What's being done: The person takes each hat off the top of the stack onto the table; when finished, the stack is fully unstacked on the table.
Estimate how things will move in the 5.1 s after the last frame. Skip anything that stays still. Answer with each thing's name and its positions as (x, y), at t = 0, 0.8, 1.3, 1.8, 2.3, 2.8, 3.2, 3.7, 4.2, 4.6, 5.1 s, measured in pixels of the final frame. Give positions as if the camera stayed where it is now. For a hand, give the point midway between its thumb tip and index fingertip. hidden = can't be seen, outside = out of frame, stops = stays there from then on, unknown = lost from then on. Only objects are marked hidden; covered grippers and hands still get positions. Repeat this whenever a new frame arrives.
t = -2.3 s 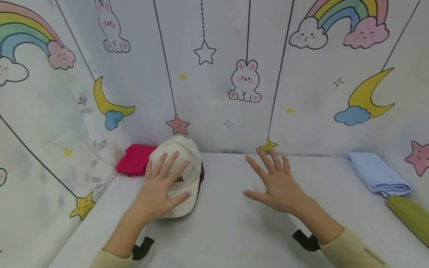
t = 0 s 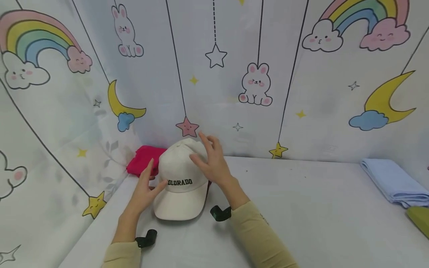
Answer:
cream COLORADO baseball cap: (182, 179) (182, 178) (181, 178) (179, 173) (179, 168) (181, 164) (188, 161) (207, 158) (227, 157) (238, 160) (244, 165)
left hand: (161, 171) (162, 180) (163, 182) (161, 177) (160, 171) (162, 165) (170, 164) (188, 158) (207, 156) (218, 159) (226, 167)
right hand: (196, 145) (193, 156) (192, 157) (192, 153) (193, 147) (199, 141) (209, 139) (228, 136) (250, 136) (261, 138) (264, 143)

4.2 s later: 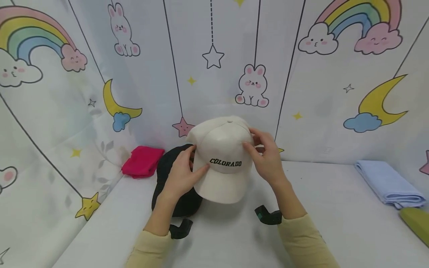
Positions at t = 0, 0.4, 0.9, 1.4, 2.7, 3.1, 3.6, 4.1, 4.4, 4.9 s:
cream COLORADO baseball cap: (223, 158) (234, 160) (240, 166) (239, 174) (237, 176) (235, 175) (235, 173) (233, 171) stops
left hand: (203, 156) (215, 160) (223, 168) (225, 178) (210, 162) (184, 159) (163, 163) (160, 171) (161, 175) (160, 181)
right hand: (247, 137) (257, 139) (261, 144) (258, 152) (247, 165) (246, 164) (246, 163) (244, 161) stops

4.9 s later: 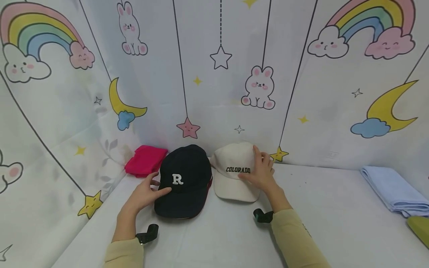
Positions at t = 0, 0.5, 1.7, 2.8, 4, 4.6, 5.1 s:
black baseball cap with white R: (184, 181) (184, 181) (183, 179) (185, 173) (185, 163) (187, 155) (188, 148)
left hand: (164, 181) (164, 185) (164, 182) (166, 172) (166, 162) (166, 156) (168, 148)
right hand: (248, 160) (236, 153) (201, 168) (203, 158) (206, 142) (205, 132) (206, 124)

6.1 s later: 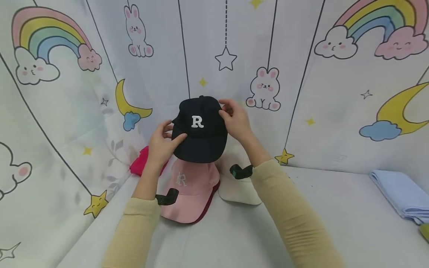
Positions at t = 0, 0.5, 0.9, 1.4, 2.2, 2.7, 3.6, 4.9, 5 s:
black baseball cap with white R: (199, 129) (225, 130) (252, 139) (284, 151) (304, 178) (304, 185) (304, 188) (294, 180) (294, 180)
left hand: (178, 127) (204, 126) (231, 134) (261, 146) (283, 177) (282, 187) (284, 194) (241, 194) (239, 195)
right hand: (221, 106) (251, 109) (280, 119) (317, 132) (334, 162) (322, 173) (321, 182) (308, 174) (307, 174)

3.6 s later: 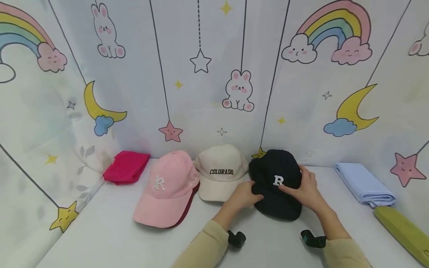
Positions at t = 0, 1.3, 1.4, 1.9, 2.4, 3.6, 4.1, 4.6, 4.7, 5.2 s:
black baseball cap with white R: (277, 183) (268, 177) stops
left hand: (260, 190) (219, 193) (217, 194) (200, 191) (169, 178) (146, 189) (146, 193) (147, 195) (147, 196) (143, 188)
right hand: (293, 176) (281, 170) (281, 169) (282, 167) (278, 155) (190, 164) (184, 173) (179, 175) (179, 173) (181, 166)

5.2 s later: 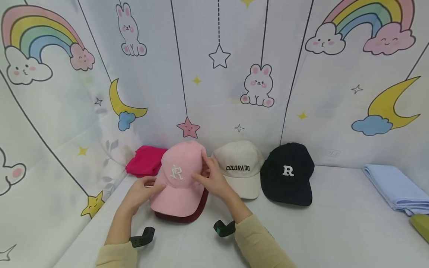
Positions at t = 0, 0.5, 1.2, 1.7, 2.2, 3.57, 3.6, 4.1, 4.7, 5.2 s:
pink baseball cap with ornate R: (180, 178) (185, 167) (190, 160) (184, 158) (203, 160) (312, 153) (314, 153) (349, 164) (351, 183) (348, 188)
left hand: (161, 182) (166, 171) (172, 165) (165, 164) (184, 164) (288, 152) (291, 153) (324, 167) (333, 188) (326, 189)
right hand: (198, 163) (203, 153) (208, 146) (201, 144) (221, 144) (340, 140) (344, 141) (379, 151) (378, 170) (368, 176)

